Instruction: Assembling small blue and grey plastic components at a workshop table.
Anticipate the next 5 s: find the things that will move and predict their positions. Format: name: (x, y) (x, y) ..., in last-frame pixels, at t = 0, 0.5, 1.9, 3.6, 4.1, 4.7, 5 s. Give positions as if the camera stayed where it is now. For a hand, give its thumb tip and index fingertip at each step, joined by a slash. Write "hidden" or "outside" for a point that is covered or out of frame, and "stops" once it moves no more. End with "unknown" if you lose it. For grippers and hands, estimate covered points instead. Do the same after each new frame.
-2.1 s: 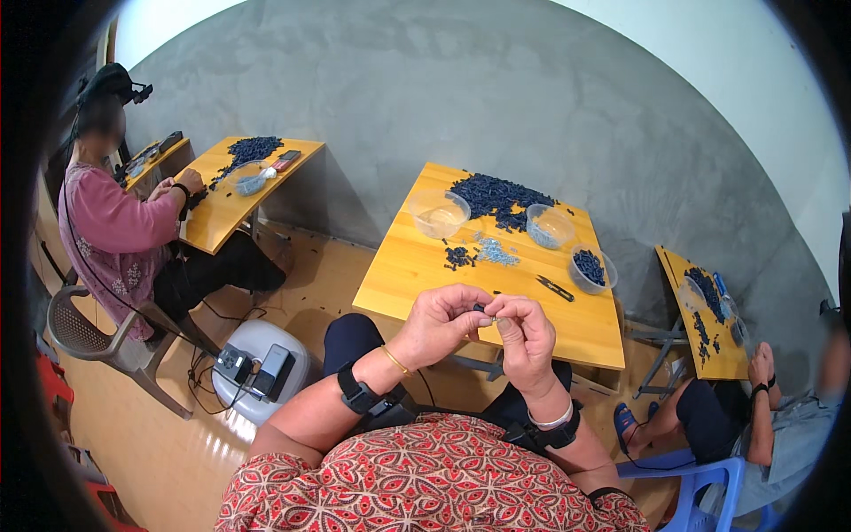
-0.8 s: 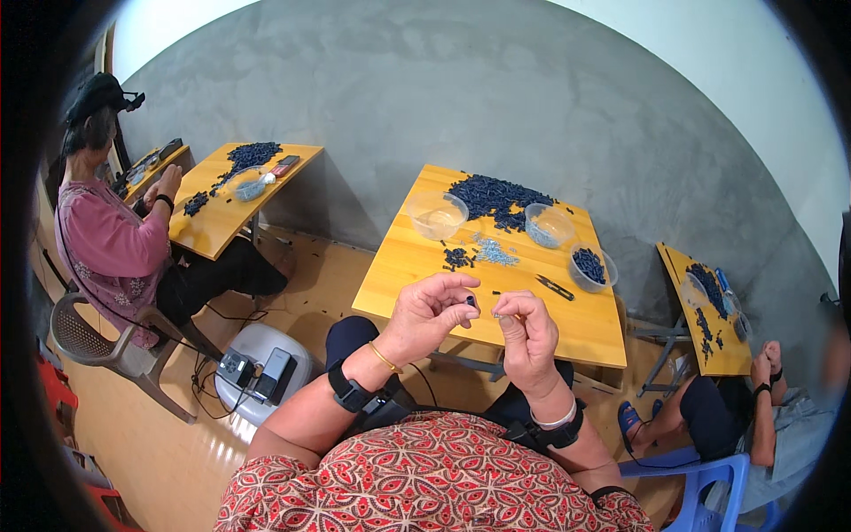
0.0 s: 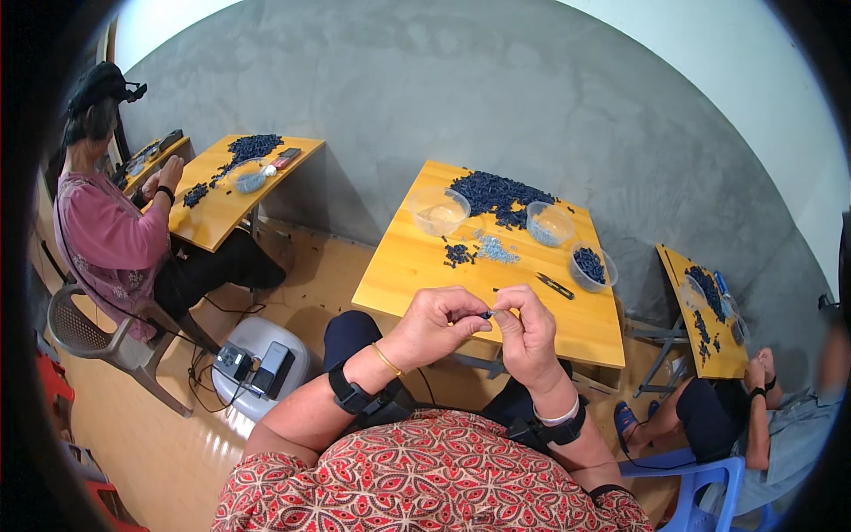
dark blue plastic sleeve: (484, 315) (486, 319) (480, 317) (468, 305) (486, 309) (484, 314) (484, 316)
small dark blue plastic plug: (495, 289) (495, 289) (495, 289) (500, 300) (501, 309) (491, 315) (490, 314)
left hand: (484, 327)/(482, 319) (484, 331)/(482, 321) (480, 325)/(479, 322) (463, 309)/(472, 308) (479, 314)/(488, 309) stops
right hand: (498, 310)/(502, 307) (499, 318)/(500, 314) (501, 327)/(492, 317) (501, 297)/(498, 297) (508, 305)/(503, 305) (494, 315)/(496, 316) (491, 321)/(495, 320)

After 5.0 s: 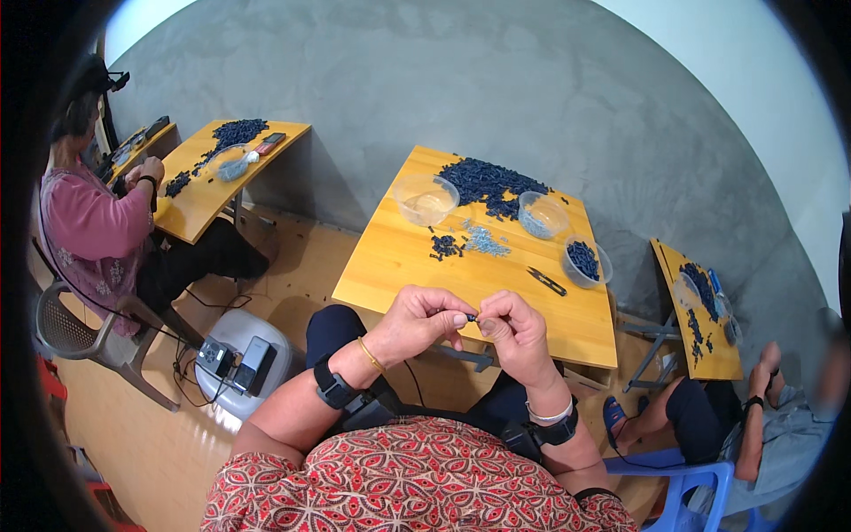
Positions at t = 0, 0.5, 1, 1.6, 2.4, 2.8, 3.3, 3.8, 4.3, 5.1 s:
dark blue plastic sleeve: (471, 318) (469, 313) (467, 308) (468, 304) (460, 300) (460, 309) hidden hidden hidden (487, 295)
left hand: (462, 320)/(471, 319) (466, 324)/(474, 326) (455, 309)/(465, 307) (461, 309)/(472, 301) (460, 307)/(462, 306) (453, 314)/(455, 309) (450, 317)/(450, 317) (448, 317)/(449, 318) (447, 318)/(446, 317) (470, 294)/(480, 297)
right hand: (478, 323)/(483, 322) (476, 327)/(480, 326) (486, 315)/(486, 309) (477, 312)/(480, 309) (465, 312)/(467, 309) (472, 307)/(471, 309) (458, 295)/(456, 299) (457, 296)/(456, 302) (462, 295)/(456, 295) (493, 302)/(498, 297)

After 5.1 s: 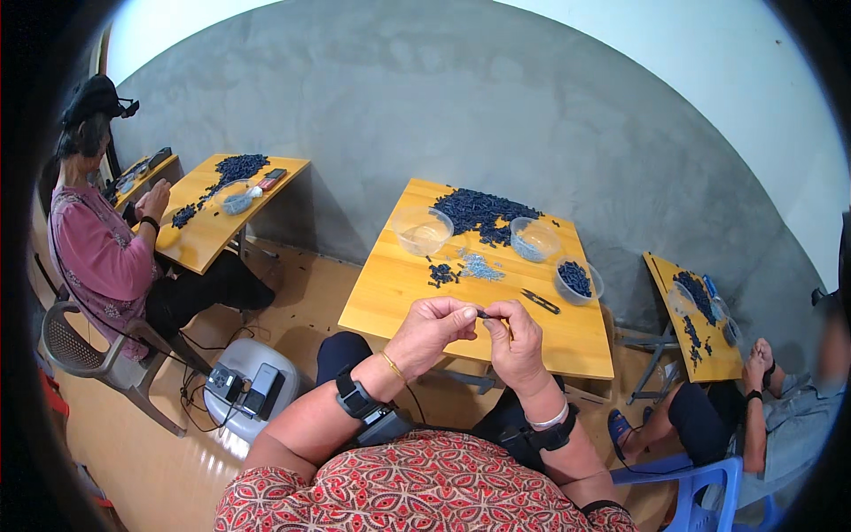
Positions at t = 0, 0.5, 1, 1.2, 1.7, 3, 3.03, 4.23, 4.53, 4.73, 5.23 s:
left hand: (466, 313)/(475, 316) (475, 333)/(481, 328) (474, 333)/(479, 330) (475, 340)/(478, 339) (412, 320)/(415, 322) (421, 320)/(405, 280) stops
right hand: (487, 320)/(492, 315) (491, 324)/(488, 320) (501, 331)/(501, 317) (485, 340)/(489, 334) (583, 277)/(585, 272) (465, 236)/(467, 220) (462, 237)/(462, 221) (477, 271)/(474, 267) (450, 267)/(447, 263) (447, 266)/(445, 262) (463, 276)/(462, 270)

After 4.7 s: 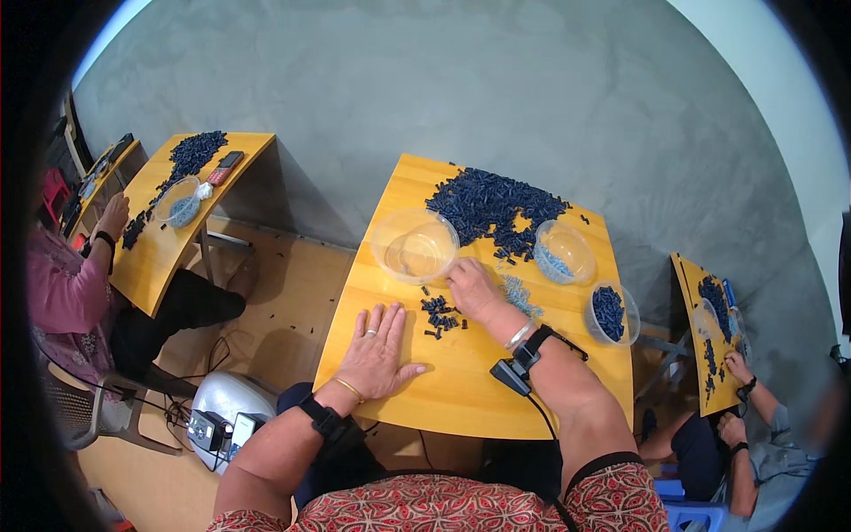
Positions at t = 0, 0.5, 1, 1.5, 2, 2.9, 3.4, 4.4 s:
empty clear plastic bowl: (415, 246) (415, 246) (412, 245) (408, 219) (412, 214) (401, 212) stops
handful of dark blue parts: hidden hidden hidden hidden hidden (461, 208) (463, 225) (426, 294)
right hand: (449, 285)/(447, 281) (471, 302)/(469, 294) (417, 327)/(419, 292) (409, 304)/(412, 280) (431, 277)/(451, 258) (438, 230)/(439, 204) (439, 238)/(444, 223) (424, 288)/(420, 274)

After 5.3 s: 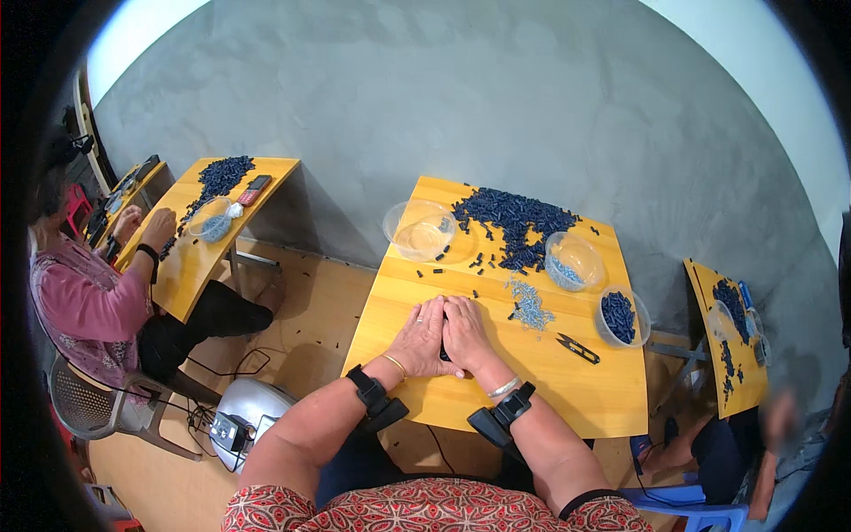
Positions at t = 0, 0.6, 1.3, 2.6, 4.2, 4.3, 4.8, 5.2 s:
handful of dark blue parts: (444, 348) (447, 336) (452, 338) (451, 334) (457, 322) (458, 321) (460, 330) (460, 330)
left hand: (458, 378)/(442, 300) (430, 301)/(390, 261) (450, 315)/(424, 269) (456, 383)/(419, 321) (460, 336)/(425, 293) (461, 335)/(427, 293) (446, 376)/(411, 329) (457, 357)/(411, 302)
right hand: (443, 321)/(442, 307) (452, 291)/(456, 272) (442, 288)/(439, 267) (463, 294)/(462, 267) (451, 384)/(460, 345) (449, 381)/(458, 343) (499, 405)/(514, 376) (498, 400)/(510, 372)

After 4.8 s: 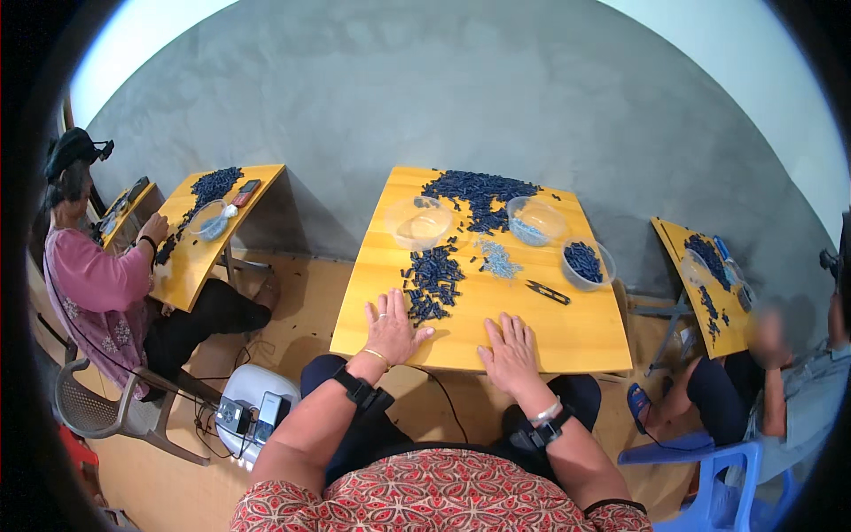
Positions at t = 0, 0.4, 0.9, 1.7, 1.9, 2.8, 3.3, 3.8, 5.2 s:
left hand: (429, 331)/(394, 293) (438, 314)/(392, 271) (414, 277)/(386, 259) (400, 286)/(383, 273) (408, 291)/(391, 275) (408, 333)/(411, 324) (435, 316)/(438, 312) (438, 314)/(437, 314) (404, 333)/(416, 329)
right hand: (482, 354)/(492, 325) (480, 348)/(487, 322) (479, 347)/(487, 321) (479, 342)/(486, 315) (483, 344)/(490, 316) (506, 303)/(508, 301) (499, 325)/(501, 324) (494, 324)/(496, 324) (477, 331)/(475, 324)

